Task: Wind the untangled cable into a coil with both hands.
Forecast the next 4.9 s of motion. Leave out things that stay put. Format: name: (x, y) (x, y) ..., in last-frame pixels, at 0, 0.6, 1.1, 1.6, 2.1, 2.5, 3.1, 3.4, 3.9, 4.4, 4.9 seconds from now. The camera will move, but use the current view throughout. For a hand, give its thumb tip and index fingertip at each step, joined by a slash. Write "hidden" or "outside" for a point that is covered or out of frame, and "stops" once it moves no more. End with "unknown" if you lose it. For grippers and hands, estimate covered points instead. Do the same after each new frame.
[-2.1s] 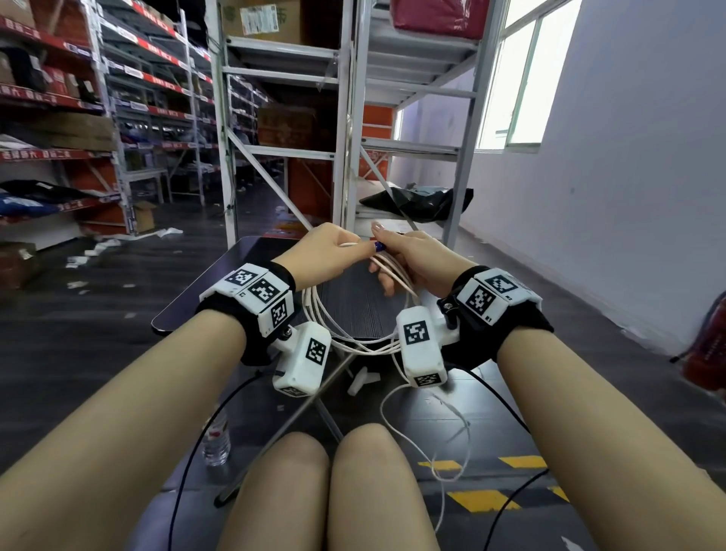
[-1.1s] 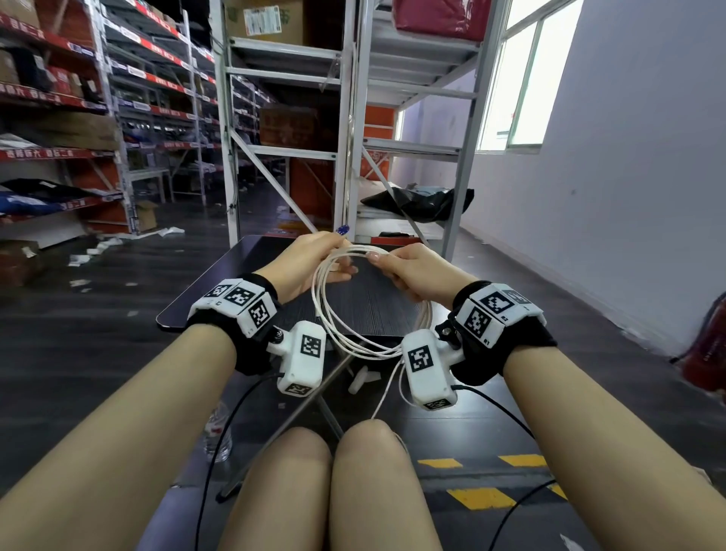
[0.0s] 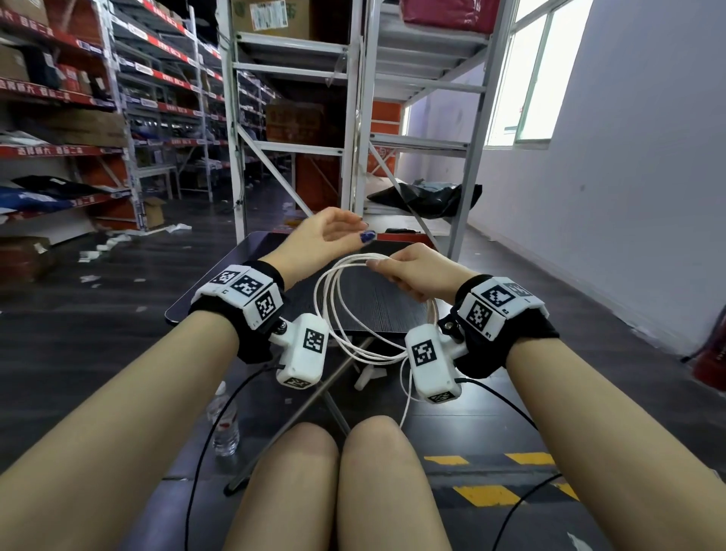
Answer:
white cable: (372, 311) (369, 317) (368, 288) (378, 282) (370, 310) (372, 317) (349, 296) (347, 287) (296, 265) (313, 282) (345, 286)
left hand: (369, 240)/(366, 229) (385, 255)/(360, 275) (354, 218)/(338, 248) (342, 234)/(339, 262) (390, 220)/(381, 261) (388, 221)/(366, 275) (349, 220)/(332, 254) (332, 202)/(315, 241) (247, 199)/(249, 234) (300, 213)/(293, 252) (336, 204)/(318, 238)
right hand: (368, 260)/(397, 277) (379, 257)/(388, 284) (412, 234)/(403, 261) (401, 214)/(404, 246) (371, 245)/(372, 268) (369, 246)/(366, 272) (389, 277)/(383, 279) (391, 279)/(386, 278) (433, 309)/(438, 317) (428, 300)/(426, 301) (347, 228)/(359, 257)

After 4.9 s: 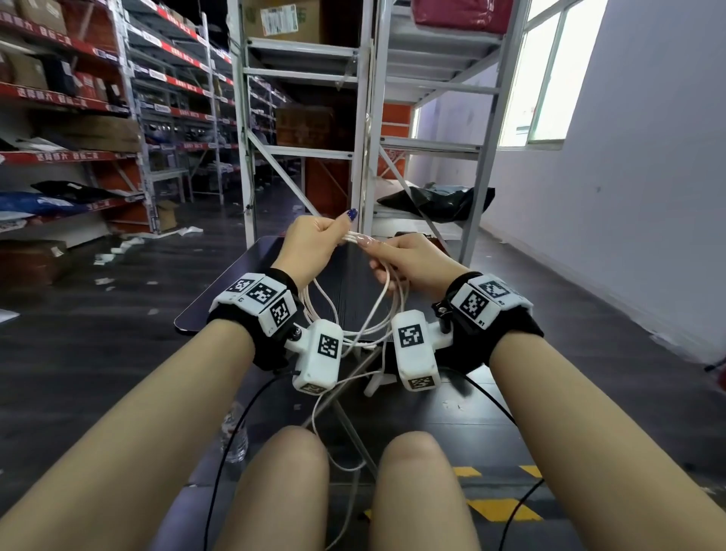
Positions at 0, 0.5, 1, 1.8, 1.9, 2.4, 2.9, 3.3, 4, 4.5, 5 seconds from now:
white cable: (356, 298) (346, 299) (344, 287) (342, 297) (342, 298) (341, 310) (337, 292) (336, 288) (336, 278) stops
left hand: (348, 212)/(329, 248) (340, 252)/(334, 269) (308, 257)/(312, 270) (306, 264)/(301, 281) (306, 264)/(301, 280) (314, 272)/(305, 289) (306, 255)/(302, 272) (295, 255)/(293, 271) (288, 253)/(288, 270) (287, 261)/(288, 273) (292, 264)/(294, 275)
right hand: (359, 238)/(371, 269) (364, 236)/(370, 261) (375, 243)/(375, 263) (373, 259)/(369, 279) (373, 261)/(367, 280) (372, 269)/(361, 283) (339, 293)/(369, 259) (368, 267)/(364, 282) (366, 264)/(354, 252) (354, 281)/(349, 257) (356, 273)/(355, 249)

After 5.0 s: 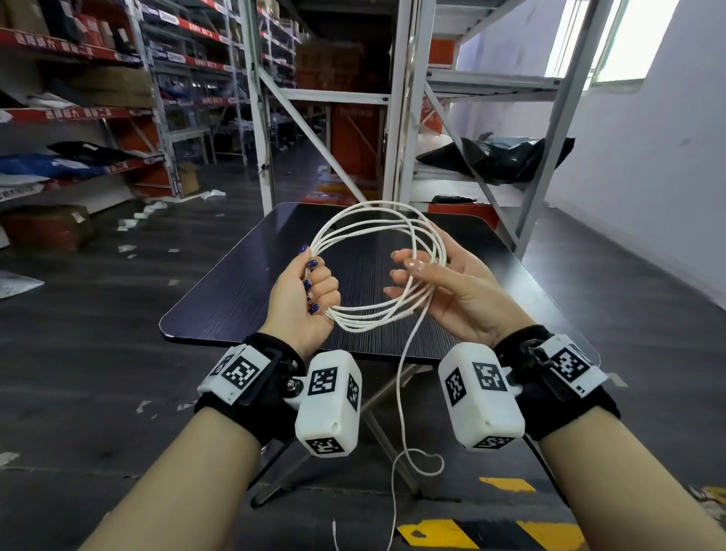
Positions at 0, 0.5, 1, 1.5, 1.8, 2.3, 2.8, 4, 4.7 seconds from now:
white cable: (378, 269) (382, 269) (366, 268) (377, 275) (381, 275) (396, 234) (389, 255) (365, 343) (459, 382)
left hand: (309, 250)/(312, 267) (312, 240)/(310, 265) (299, 241)/(293, 263) (322, 248)/(317, 262) (329, 248)/(341, 261) (349, 258)/(360, 251) (334, 272)/(337, 263) (264, 341)/(306, 338) (418, 242)/(431, 274)
right hand: (406, 268)/(403, 229) (445, 225)/(446, 256) (436, 236)/(430, 252) (442, 232)/(435, 259) (444, 228)/(435, 254) (465, 197)/(448, 218) (435, 252)/(431, 251) (430, 317)/(412, 298) (519, 199)/(501, 161)

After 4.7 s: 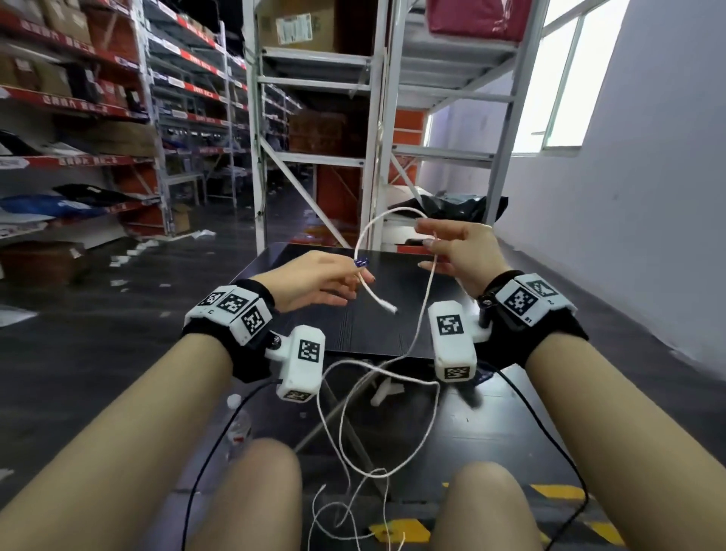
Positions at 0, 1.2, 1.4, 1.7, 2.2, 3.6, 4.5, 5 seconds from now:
white cable: (391, 352) (371, 268) (361, 257) (342, 246) (385, 266) (385, 301) (385, 311) (383, 315)
left hand: (364, 266)/(372, 285) (317, 165)/(318, 188) (297, 160)/(306, 179) (284, 169)/(299, 184) (349, 243)/(344, 217) (382, 238)/(384, 251) (386, 244)/(388, 242) (373, 241)/(379, 237)
right hand: (426, 243)/(415, 222) (404, 243)/(399, 244) (390, 261)/(385, 247) (372, 260)/(361, 259) (394, 233)/(378, 241) (419, 222)/(402, 241) (421, 230)/(413, 246) (402, 234)/(391, 259)

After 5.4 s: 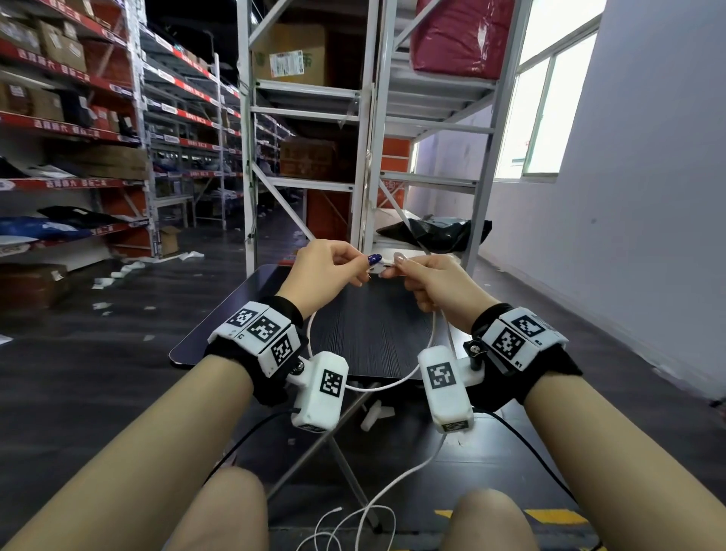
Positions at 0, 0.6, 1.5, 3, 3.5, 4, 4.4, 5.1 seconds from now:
white cable: (374, 343) (377, 309) (405, 240) (403, 293) (382, 303) (380, 341) (366, 344) (330, 323)
left hand: (367, 257)/(369, 268) (365, 250)/(349, 234) (405, 315)/(404, 314) (357, 302)/(368, 320) (336, 307)/(343, 312) (328, 288)/(330, 333) (317, 306)/(326, 307) (321, 253)/(318, 270)
right hand: (399, 251)/(383, 272) (417, 247)/(407, 265) (457, 231)/(446, 237) (462, 279)/(452, 283) (440, 296)/(429, 301) (437, 306)/(431, 320) (411, 315)/(406, 333) (383, 324)/(384, 341)

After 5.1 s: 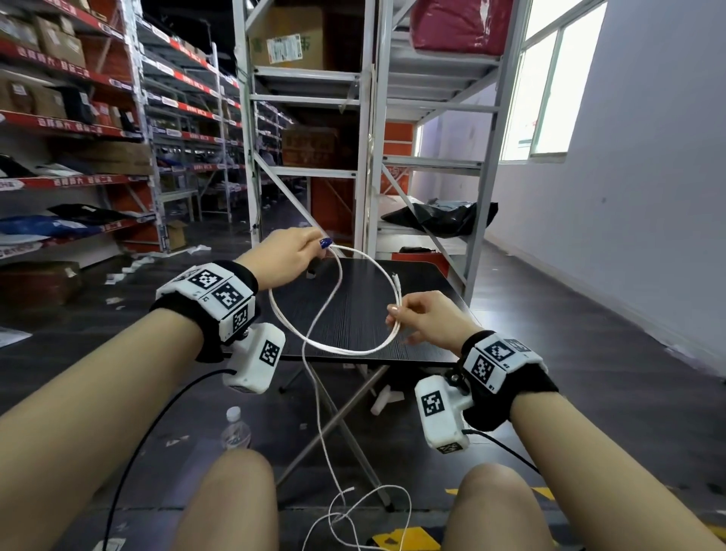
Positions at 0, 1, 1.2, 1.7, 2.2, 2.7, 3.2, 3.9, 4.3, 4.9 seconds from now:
white cable: (336, 307) (328, 271) (328, 274) (324, 278) (331, 272) (325, 287) (330, 309) (352, 340) (337, 304) (344, 290)
left hand: (325, 237)/(322, 255) (292, 204)/(300, 219) (289, 208)/(297, 222) (274, 219)/(280, 238) (276, 208)/(283, 228) (291, 209)/(293, 230) (320, 218)/(323, 233) (351, 243)/(348, 252) (326, 214)/(331, 222) (326, 207)/(329, 220)
right hand: (388, 306)/(390, 323) (386, 269)/(373, 254) (387, 272)/(382, 240) (379, 265)/(365, 273) (381, 270)/(369, 273) (393, 272)/(379, 278) (369, 283)/(369, 277) (370, 257)/(359, 279) (387, 289)/(388, 327) (398, 305)/(390, 324)

